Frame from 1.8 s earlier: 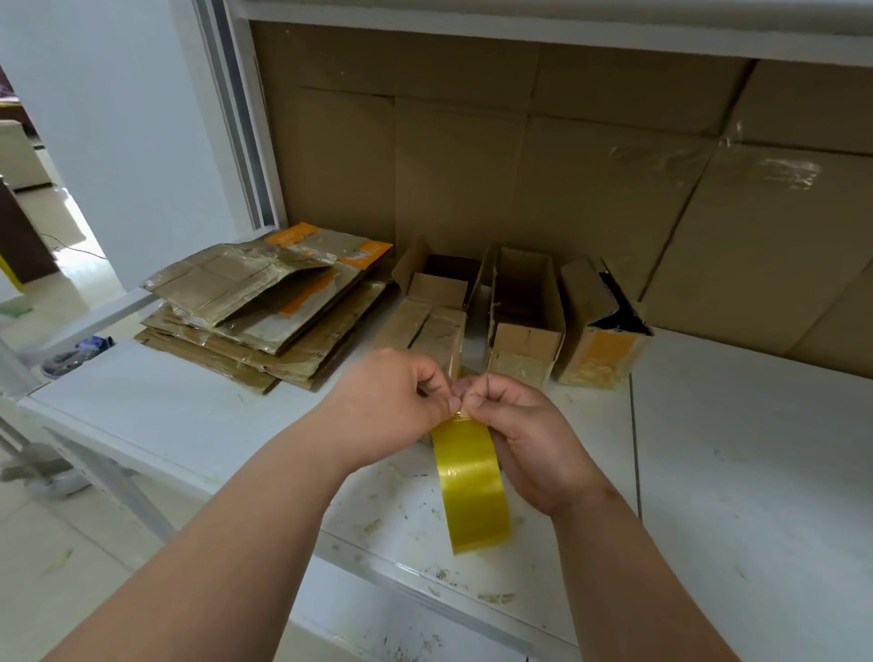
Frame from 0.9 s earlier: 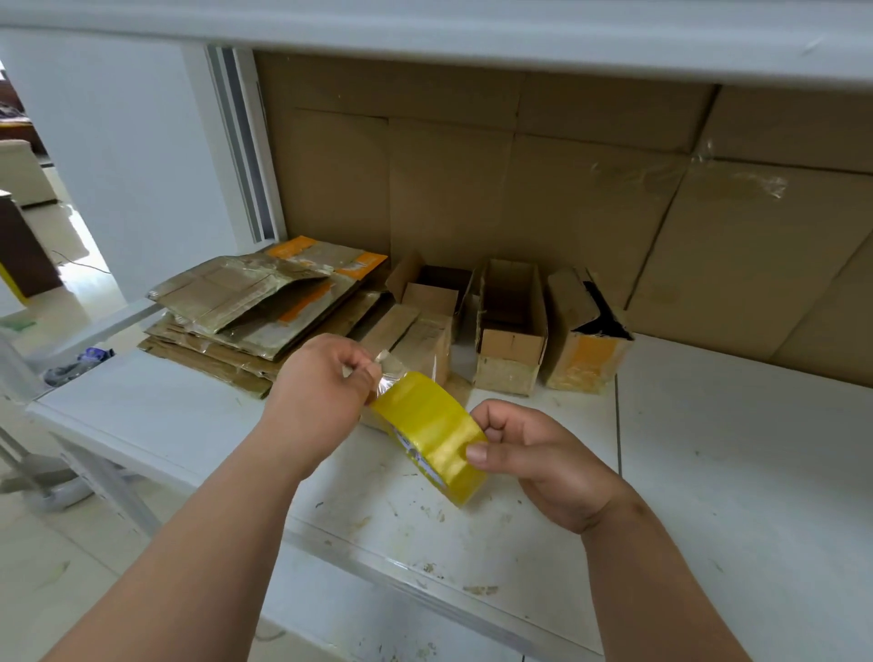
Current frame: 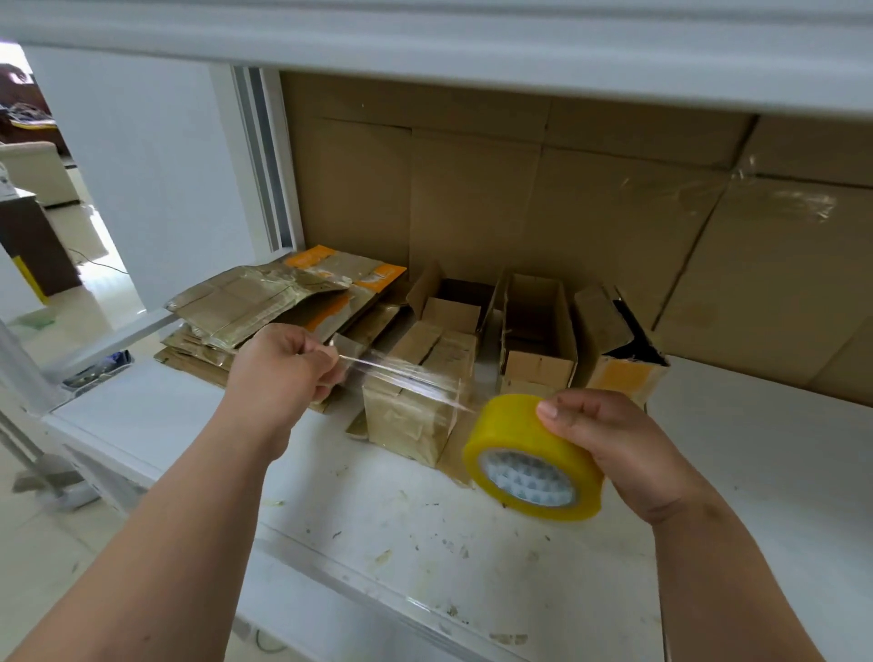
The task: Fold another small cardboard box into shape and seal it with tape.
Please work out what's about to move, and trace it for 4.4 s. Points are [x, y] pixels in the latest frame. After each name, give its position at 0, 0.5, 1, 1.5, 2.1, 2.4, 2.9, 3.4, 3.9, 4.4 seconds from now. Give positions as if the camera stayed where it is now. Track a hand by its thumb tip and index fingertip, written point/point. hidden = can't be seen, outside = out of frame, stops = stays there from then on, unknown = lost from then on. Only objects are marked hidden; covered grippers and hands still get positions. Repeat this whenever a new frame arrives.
yellow tape roll: [532, 460] [523, 468] [515, 480] [498, 481] [498, 483] [496, 487] [487, 493] [494, 495] [499, 490] [448, 467]
small cardboard box with torn label: [419, 389] [419, 389] [419, 389] [419, 389] [418, 389] [421, 388] [426, 389] [424, 387] [424, 387] [444, 371]
left hand: [327, 349]/[330, 363] [333, 371]/[332, 377] [352, 407]/[350, 414] [359, 389]/[348, 413] [373, 408]/[390, 397] [388, 398]/[388, 376] [397, 402]/[402, 367] [406, 402]/[403, 367] [404, 396]/[405, 362] [409, 379]/[408, 354]
right hand: [542, 401]/[535, 427] [498, 407]/[510, 427] [487, 418]/[494, 433] [464, 406]/[450, 423] [444, 408]/[455, 423] [455, 410]/[466, 419] [462, 415]/[474, 423] [443, 408]/[472, 422] [448, 419]/[472, 419] [433, 449]/[439, 397]

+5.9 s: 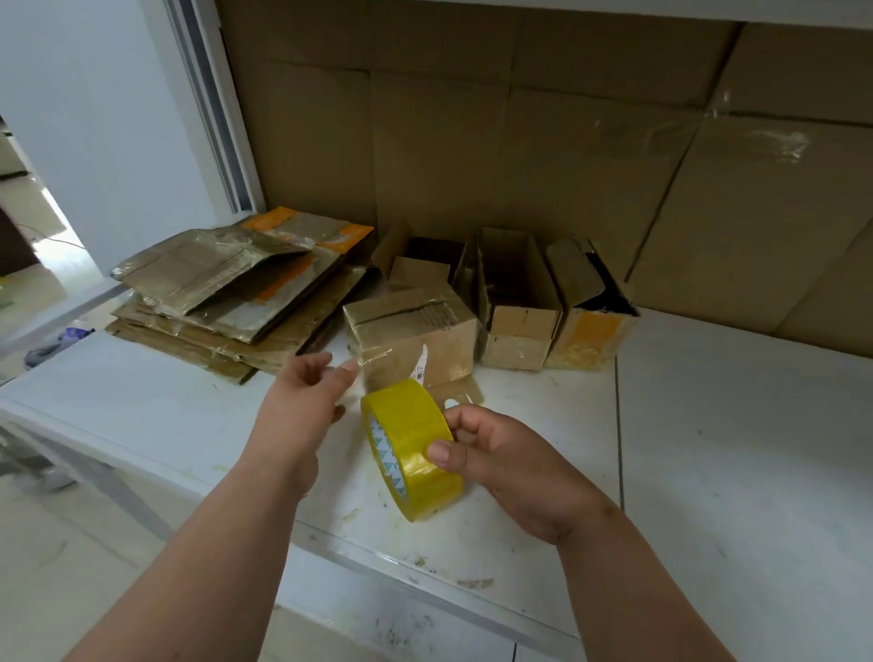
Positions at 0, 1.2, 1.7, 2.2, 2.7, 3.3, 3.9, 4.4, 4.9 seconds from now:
small cardboard box with torn label: [412, 341] [412, 341] [412, 341] [412, 341] [412, 341] [412, 341] [412, 341] [412, 341] [407, 322]
green utility knife: hidden [483, 370] [431, 347] [420, 356] [397, 360] [390, 362] [451, 407] stops
left hand: [351, 362]/[336, 357] [368, 386]/[381, 393] [369, 388]/[382, 390] [367, 397]/[382, 395] [371, 393]/[383, 391] [369, 393]/[382, 391] [371, 393]/[385, 392] [370, 392]/[384, 397] [380, 343]/[376, 310]
right hand: [428, 446]/[417, 438] [474, 371]/[475, 347] [453, 358]/[434, 340] [412, 357]/[407, 364] [395, 355]/[396, 368] [397, 357]/[400, 370] [462, 410]/[460, 397] [377, 378]/[377, 390] [386, 378]/[392, 387]

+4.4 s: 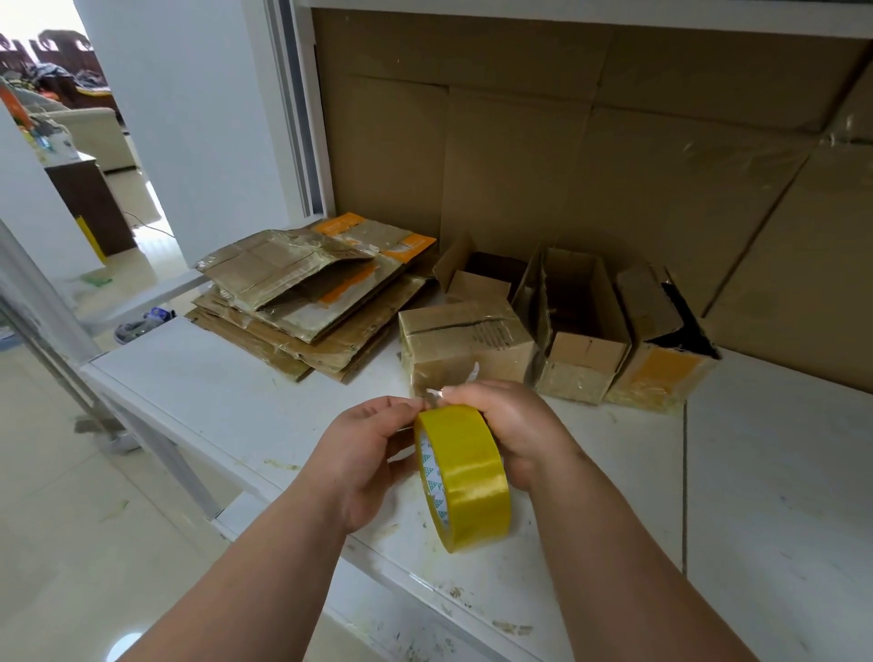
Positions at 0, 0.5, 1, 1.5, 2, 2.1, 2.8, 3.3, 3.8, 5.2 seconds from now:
yellow tape roll: [462, 476] [463, 480] [467, 472] [464, 469] [466, 473] [467, 476] [457, 476] [454, 480] [456, 477] [637, 503]
small cardboard box with torn label: [465, 349] [471, 345] [469, 358] [462, 355] [459, 356] [465, 350] [465, 350] [465, 350] [465, 350] [462, 371]
left hand: [420, 407]/[434, 414] [435, 359]/[434, 325] [424, 383]/[441, 345] [405, 375]/[437, 349] [411, 359]/[409, 337] [440, 374]/[430, 355] [464, 402]/[441, 371] [464, 405]/[467, 392] [458, 399]/[463, 412] [416, 364]/[431, 333]
right hand: [430, 395]/[428, 406] [438, 395]/[443, 405] [471, 391]/[475, 403] [467, 389]/[465, 396] [468, 390]/[466, 399] [468, 391]/[465, 399] [481, 372]/[471, 383] [476, 382]/[472, 404] [481, 390]/[519, 363] [517, 396]/[549, 339]

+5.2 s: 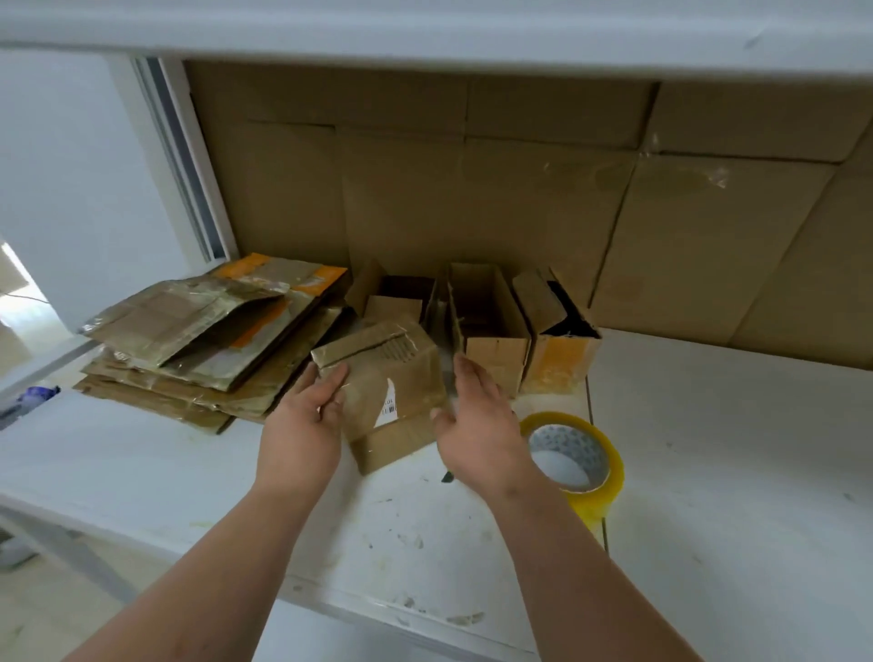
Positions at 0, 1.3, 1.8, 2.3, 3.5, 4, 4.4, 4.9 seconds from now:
small cardboard box with torn label: [382, 389] [454, 351] [628, 365] [700, 419] [720, 368] [616, 342] [573, 336] [576, 326]
left hand: [336, 390]/[347, 358] [403, 287]/[404, 286] [612, 320]/[607, 253] [734, 366]/[712, 319] [705, 421]/[691, 323] [626, 379]/[588, 330] [479, 363]/[482, 365] [466, 377]/[445, 335]
right hand: [435, 401]/[456, 345] [530, 348]/[537, 297] [710, 420]/[703, 360] [756, 464]/[768, 429] [722, 401]/[744, 400] [622, 382]/[637, 363] [580, 377]/[599, 356] [553, 383]/[568, 352]

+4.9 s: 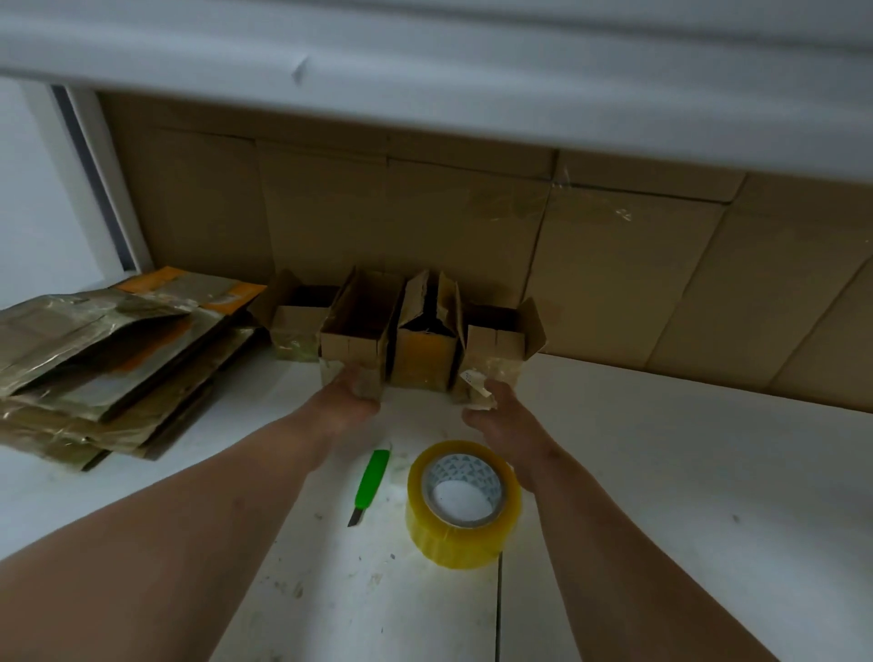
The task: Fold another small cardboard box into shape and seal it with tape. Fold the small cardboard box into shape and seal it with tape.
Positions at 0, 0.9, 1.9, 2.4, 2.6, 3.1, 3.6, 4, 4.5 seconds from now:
small cardboard box with white barcode label: [71, 336] [71, 336] [49, 311] [93, 306] [155, 316] [277, 450] [326, 547] [333, 582] [343, 569]
left hand: [377, 405]/[361, 359] [75, 403]/[74, 358] outside outside outside [116, 381]/[129, 410] [173, 451]/[229, 496] [172, 641]/[276, 558] [264, 572]/[237, 420]
right hand: [465, 411]/[485, 378] [207, 409]/[224, 373] [114, 432]/[133, 358] [94, 421]/[133, 357] [169, 379]/[228, 342] [314, 446]/[297, 442] [382, 609]/[411, 527] [388, 608]/[384, 595] [391, 578]/[472, 459]

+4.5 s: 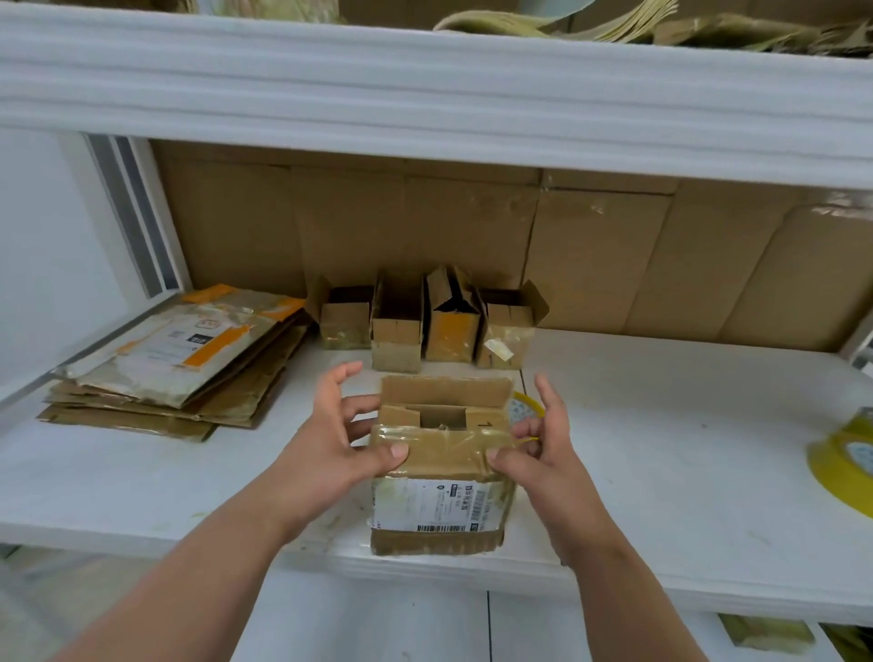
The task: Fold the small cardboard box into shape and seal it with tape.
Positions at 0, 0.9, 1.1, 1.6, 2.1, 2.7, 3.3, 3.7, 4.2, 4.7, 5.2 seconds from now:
yellow tape roll: [525, 414] [525, 414] [525, 414] [525, 414] [511, 421] [553, 414] [495, 421] [468, 426] [463, 430] [510, 409] [527, 414]
small cardboard box with white barcode label: [441, 467] [442, 479] [446, 479] [456, 480] [453, 475] [454, 475] [440, 488] stops
left hand: [412, 448]/[372, 360] [405, 438]/[434, 410] [441, 459]/[433, 412] [478, 463]/[454, 393] [451, 441]/[459, 402] [437, 425]/[457, 402] [363, 369]/[400, 395] [393, 404]/[397, 419] [380, 398]/[392, 410] [378, 389]/[394, 406] [372, 390]/[387, 406]
right hand: [487, 452]/[528, 373] [490, 441]/[480, 421] [494, 436]/[474, 439] [488, 448]/[472, 436] [522, 462]/[521, 418] [549, 418]/[553, 420] [516, 462]/[487, 415] [475, 464]/[456, 426] [477, 492]/[491, 469] [528, 441]/[537, 411] [556, 430]/[556, 436]

